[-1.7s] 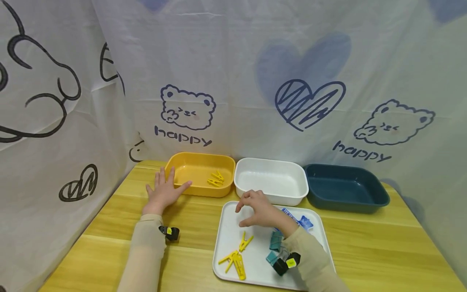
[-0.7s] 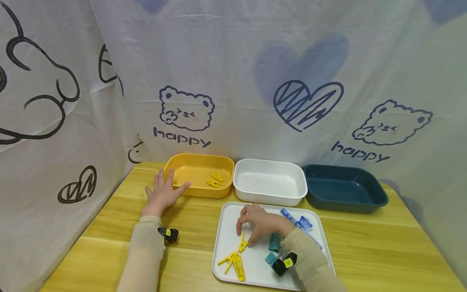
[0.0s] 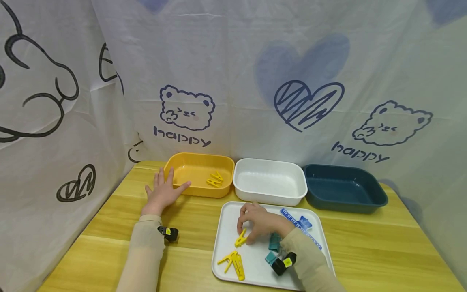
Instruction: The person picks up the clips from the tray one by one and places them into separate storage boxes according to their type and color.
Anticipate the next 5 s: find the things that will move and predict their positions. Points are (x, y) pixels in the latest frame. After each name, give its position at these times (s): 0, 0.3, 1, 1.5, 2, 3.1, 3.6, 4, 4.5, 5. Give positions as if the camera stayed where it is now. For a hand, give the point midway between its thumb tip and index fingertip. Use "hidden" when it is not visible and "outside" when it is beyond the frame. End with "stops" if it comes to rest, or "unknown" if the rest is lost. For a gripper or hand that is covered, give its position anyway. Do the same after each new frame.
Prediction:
yellow clothespin: (241, 239) (239, 236) (235, 222) (229, 211) (219, 197) (211, 178) (206, 176) (204, 175) (202, 176) (199, 180)
right hand: (242, 234) (240, 231) (236, 219) (230, 210) (221, 197) (210, 179) (206, 177) (205, 176) (204, 176) (200, 178)

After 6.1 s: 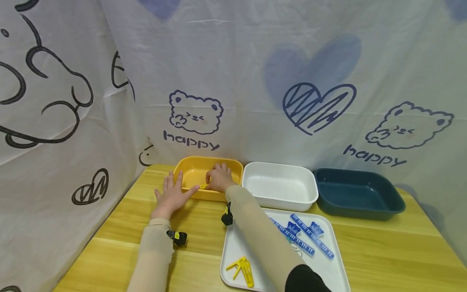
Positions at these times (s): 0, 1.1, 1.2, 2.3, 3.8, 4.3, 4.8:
right hand: (207, 184) (211, 176) (211, 176) (222, 191) (240, 236) (241, 248) (241, 252)

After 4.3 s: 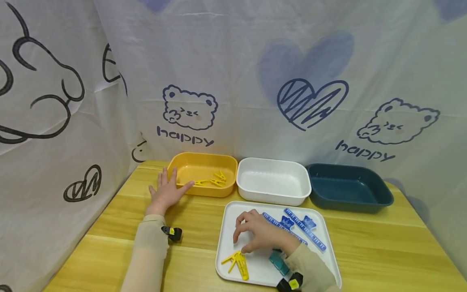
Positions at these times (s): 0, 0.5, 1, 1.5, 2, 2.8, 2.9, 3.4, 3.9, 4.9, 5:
yellow clothespin: (232, 260) (232, 260) (232, 260) (232, 258) (232, 251) (233, 232) (232, 229) (230, 215) (226, 200) (214, 182) (213, 181)
right hand: (236, 242) (235, 246) (236, 246) (235, 247) (236, 243) (237, 228) (236, 226) (233, 214) (230, 201) (218, 185) (216, 184)

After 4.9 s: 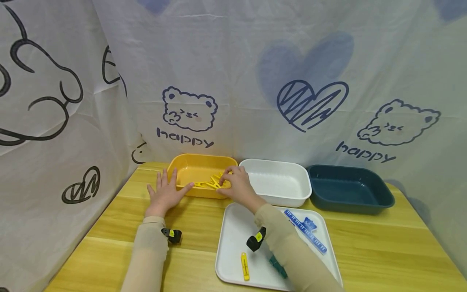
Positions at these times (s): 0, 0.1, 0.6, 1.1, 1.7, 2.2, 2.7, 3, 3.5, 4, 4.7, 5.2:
yellow clothespin: (214, 184) (212, 183) (207, 178) (201, 178) (198, 175) (199, 175) stops
right hand: (218, 187) (216, 186) (210, 181) (205, 180) (202, 177) (203, 176) stops

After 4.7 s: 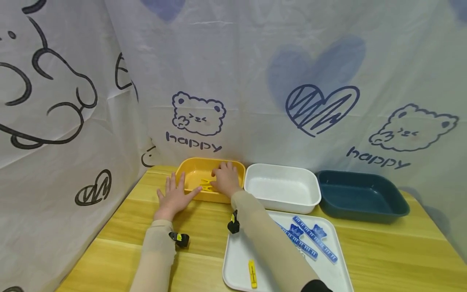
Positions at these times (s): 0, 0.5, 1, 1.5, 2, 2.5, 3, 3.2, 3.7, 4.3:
right hand: (211, 177) (212, 178) (215, 180) (220, 186) (225, 196) (232, 203) (237, 216) (239, 221) (244, 234) (248, 262)

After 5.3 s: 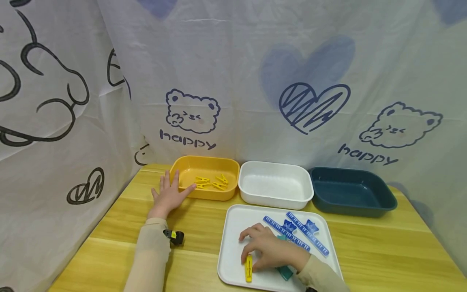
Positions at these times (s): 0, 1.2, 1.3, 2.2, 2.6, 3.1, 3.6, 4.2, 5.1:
yellow clothespin: (249, 268) (252, 269) (252, 269) (244, 251) (236, 235) (227, 216) (220, 204) (214, 191) (212, 175)
right hand: (245, 261) (249, 256) (249, 255) (245, 240) (238, 226) (232, 212) (226, 201) (219, 190) (216, 175)

